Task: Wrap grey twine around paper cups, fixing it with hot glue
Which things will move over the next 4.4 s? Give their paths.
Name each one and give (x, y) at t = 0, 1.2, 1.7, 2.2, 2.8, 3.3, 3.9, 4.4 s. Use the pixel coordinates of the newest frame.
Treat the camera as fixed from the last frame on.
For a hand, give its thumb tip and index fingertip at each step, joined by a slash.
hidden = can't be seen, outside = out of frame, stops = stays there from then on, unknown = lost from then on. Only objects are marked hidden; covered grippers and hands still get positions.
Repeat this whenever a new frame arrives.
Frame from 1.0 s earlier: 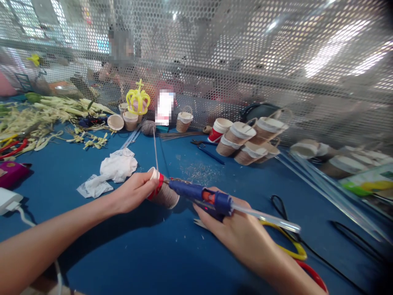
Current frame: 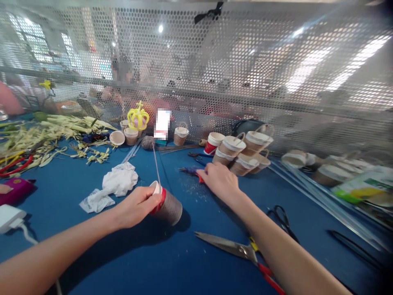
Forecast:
red paper cup wrapped in grey twine: (166, 206) (170, 212) (171, 212) (172, 210) (161, 189) (169, 201) (170, 197) (170, 205)
blue hot glue gun: (196, 172) (207, 177) (207, 177) (207, 177) (207, 177) (207, 177) (203, 176) (212, 169)
grey twine strand: (157, 165) (167, 159) (164, 163) (161, 164) (150, 167) stops
left hand: (162, 194)/(159, 209) (166, 193)/(170, 206) (164, 197)/(164, 211) (164, 199)/(158, 214) (156, 177)/(164, 186) (164, 188)/(167, 194) (167, 202)/(173, 202) (168, 208)/(175, 208)
right hand: (191, 171)/(201, 177) (170, 169)/(173, 177) (168, 175)/(171, 182) (164, 182)/(166, 189) (166, 182)/(164, 184) (172, 218)/(173, 191) (204, 183)/(207, 183) (206, 183)/(208, 183)

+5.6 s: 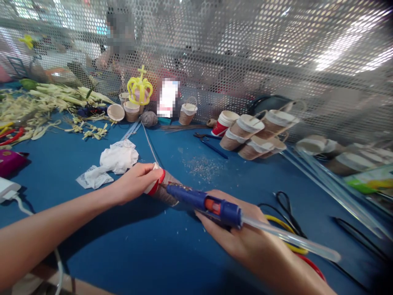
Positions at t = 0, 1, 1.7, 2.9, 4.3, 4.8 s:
red paper cup wrapped in grey twine: (163, 184) (165, 185) (167, 182) (166, 186) (170, 188) (167, 186)
blue hot glue gun: (209, 205) (216, 201) (206, 212) (217, 201) (220, 184) (216, 198)
left hand: (166, 172)/(169, 184) (167, 174)/(177, 185) (166, 173)/(173, 187) (167, 173)/(173, 188) (167, 178)/(171, 193) (167, 174)/(173, 188)
right hand: (200, 209)/(199, 212) (204, 207)/(206, 214) (206, 214)/(204, 219) (208, 205)/(211, 215) (207, 192)/(226, 213) (211, 202)/(209, 211)

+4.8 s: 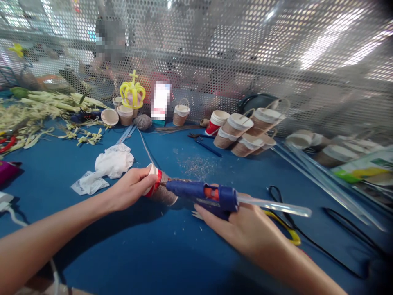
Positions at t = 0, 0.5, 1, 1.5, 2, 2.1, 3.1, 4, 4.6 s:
red paper cup wrapped in grey twine: (161, 187) (162, 183) (162, 187) (165, 186) (173, 195) (173, 201) (169, 200) (173, 199) (175, 184)
blue hot glue gun: (208, 196) (199, 204) (223, 164) (200, 155) (204, 160) stops
grey twine strand: (146, 147) (146, 147) (146, 147) (146, 147) (146, 147) (152, 151) (166, 149) (158, 153) (144, 149)
left hand: (161, 175)/(169, 189) (161, 174)/(169, 187) (159, 170)/(160, 186) (164, 173)/(160, 189) (171, 183)/(167, 199) (171, 189)/(165, 204) (164, 193)/(173, 196) (161, 205)/(159, 213) (161, 199)/(169, 203)
right hand: (204, 200)/(202, 209) (193, 210)/(200, 218) (207, 175)/(221, 190) (196, 157)/(196, 163) (178, 157)/(177, 167) (162, 157)/(155, 172) (171, 158)/(172, 165) (163, 169)/(165, 175) (174, 178)/(167, 167)

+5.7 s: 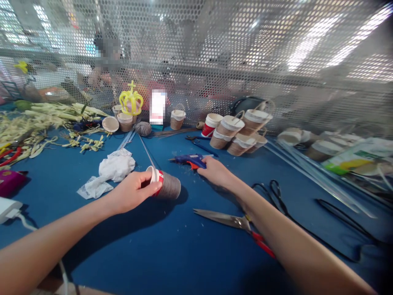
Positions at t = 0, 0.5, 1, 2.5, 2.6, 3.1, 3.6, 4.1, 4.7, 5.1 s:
blue hot glue gun: (194, 161) (213, 166) (205, 191) (197, 204) (197, 205) (202, 196) (205, 194) (200, 200) (206, 189) (207, 189)
left hand: (162, 182)/(164, 190) (164, 181)/(165, 190) (159, 176)/(156, 187) (157, 177)/(150, 185) (156, 178)/(151, 185) (158, 178)/(154, 190) (159, 179)/(154, 193) (159, 179)/(153, 192) (159, 182)/(164, 191) (158, 184)/(158, 194)
right hand: (197, 169)/(198, 166) (200, 183)/(199, 186) (192, 201)/(195, 205) (196, 208)/(194, 211) (194, 207)/(195, 212) (193, 201)/(198, 208) (194, 200)/(200, 206) (194, 203)/(199, 209) (198, 193)/(195, 200) (199, 193)/(195, 202)

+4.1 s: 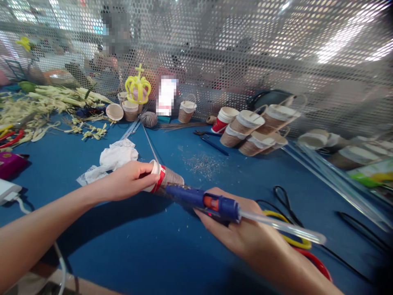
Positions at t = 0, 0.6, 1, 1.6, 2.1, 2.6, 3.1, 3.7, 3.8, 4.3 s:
blue hot glue gun: (207, 202) (216, 192) (216, 191) (215, 188) (212, 193) (204, 204) (197, 210) (211, 197) (224, 181) (216, 149)
left hand: (162, 176)/(155, 188) (162, 179)/(167, 189) (161, 181)/(160, 191) (161, 180)/(157, 190) (162, 178)/(157, 190) (161, 175)/(151, 186) (160, 175)/(151, 185) (160, 174)/(152, 186) (160, 173)/(151, 185) (162, 175)/(156, 186)
right hand: (200, 205)/(205, 213) (205, 195)/(201, 202) (207, 196)/(201, 204) (207, 192)/(206, 204) (204, 195)/(204, 204) (197, 206)/(201, 216) (195, 213)/(199, 221) (197, 204)/(203, 211) (204, 194)/(206, 197) (208, 153)/(212, 160)

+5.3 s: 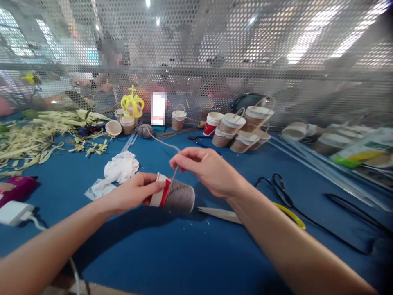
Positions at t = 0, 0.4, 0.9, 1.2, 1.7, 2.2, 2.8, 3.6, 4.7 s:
red paper cup wrapped in grey twine: (173, 195) (174, 201) (175, 202) (177, 202) (180, 201) (182, 201) (172, 184) (169, 196) (168, 192)
grey twine strand: (170, 147) (169, 156) (170, 157) (169, 160) (166, 163) (164, 159) (159, 155) stops
left hand: (168, 183)/(163, 195) (171, 184)/(167, 196) (171, 186)/(167, 198) (172, 189)/(170, 202) (171, 192)/(171, 206) (170, 195)/(169, 208) (163, 173)/(166, 182) (168, 177)/(169, 188) (166, 186)/(164, 197)
right hand: (171, 159)/(171, 166) (174, 157)/(175, 165) (175, 158)/(177, 166) (175, 159)/(177, 167) (172, 164)/(176, 173) (170, 169)/(175, 179) (179, 157)/(178, 165) (181, 208)/(177, 187) (205, 167)/(209, 168)

